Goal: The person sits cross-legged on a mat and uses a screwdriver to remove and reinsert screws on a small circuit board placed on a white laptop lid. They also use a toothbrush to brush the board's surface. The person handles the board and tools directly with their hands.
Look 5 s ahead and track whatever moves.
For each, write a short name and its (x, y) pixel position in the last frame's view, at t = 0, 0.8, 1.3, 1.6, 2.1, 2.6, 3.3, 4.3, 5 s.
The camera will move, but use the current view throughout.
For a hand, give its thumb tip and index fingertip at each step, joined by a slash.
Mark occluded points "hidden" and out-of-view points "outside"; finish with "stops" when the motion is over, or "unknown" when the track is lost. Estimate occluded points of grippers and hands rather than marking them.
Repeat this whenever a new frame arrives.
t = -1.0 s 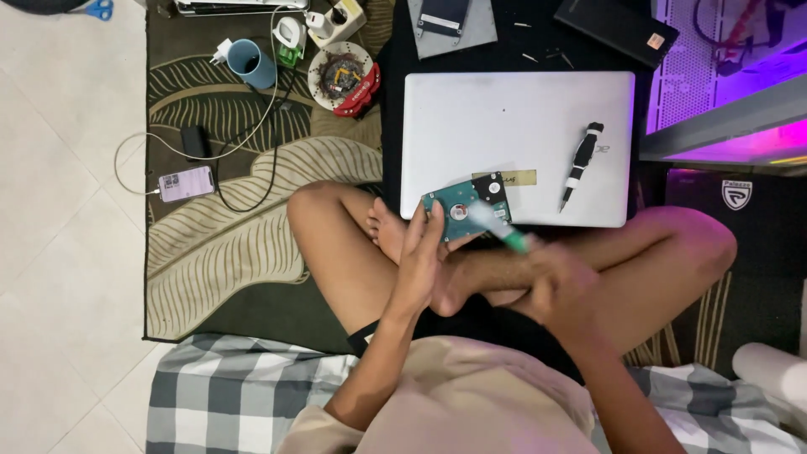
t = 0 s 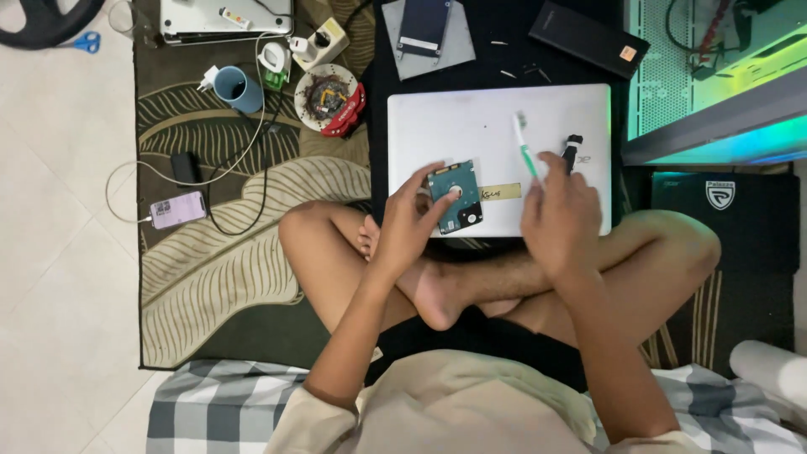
black and white screwdriver: (570, 154) (574, 163) (445, 205) (437, 202) (437, 206) (433, 203) (441, 198) (424, 195) (427, 198)
dark screwdriver bit: hidden hidden hidden hidden (463, 250) hidden hidden (557, 133) (557, 133)
silver screwdriver bit: (508, 74) (508, 74) (508, 74) (508, 74) (508, 74) (508, 74) (508, 74) hidden (473, 229)
left hand: (452, 195)/(439, 163) (465, 179)/(455, 153) (442, 175)/(444, 193) (406, 166)/(422, 196) (412, 166)/(425, 199) (406, 167)/(421, 197) (422, 165)/(427, 195) (399, 160)/(416, 189) (398, 162)/(416, 189)
right hand: (540, 188)/(545, 158) (559, 174)/(582, 182) (453, 233)/(442, 205) (456, 242)/(467, 241) (461, 250)/(466, 263) (525, 242)/(513, 237) (548, 78)/(545, 77) (490, 217)/(483, 208) (476, 232)/(490, 228)

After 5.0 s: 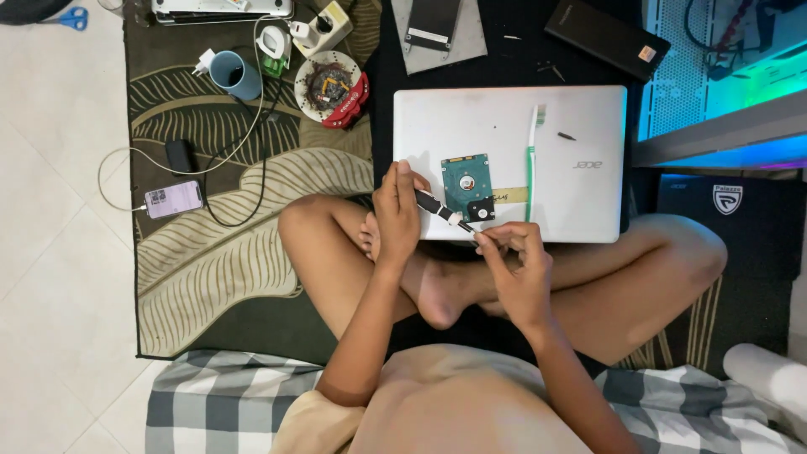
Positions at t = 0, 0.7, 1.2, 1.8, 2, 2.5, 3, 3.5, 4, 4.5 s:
black and white screwdriver: (432, 206) (446, 214) (575, 269) (603, 267) (610, 259) (642, 291) (615, 290) (612, 285) (586, 301) (580, 285)
silver screwdriver bit: (477, 233) hidden hidden (565, 295) (567, 288) (545, 249) (534, 249) (526, 244) (523, 244) (516, 232)
left hand: (401, 163)/(419, 191) (426, 170)/(434, 197) (500, 147)/(503, 136) (497, 125)/(490, 127) (494, 141)/(491, 151) (507, 230)/(502, 215) (504, 237)/(499, 218) (504, 238)/(500, 219) (504, 237)/(501, 223) (494, 230)/(500, 214)
right hand: (480, 238)/(494, 234) (466, 246)/(476, 219) (556, 287)/(557, 270) (585, 285)/(586, 264) (590, 280)/(656, 236) (730, 327)/(577, 254) (668, 317)/(556, 247) (639, 306)/(555, 241) (534, 259)/(550, 247) (546, 263)/(549, 254)

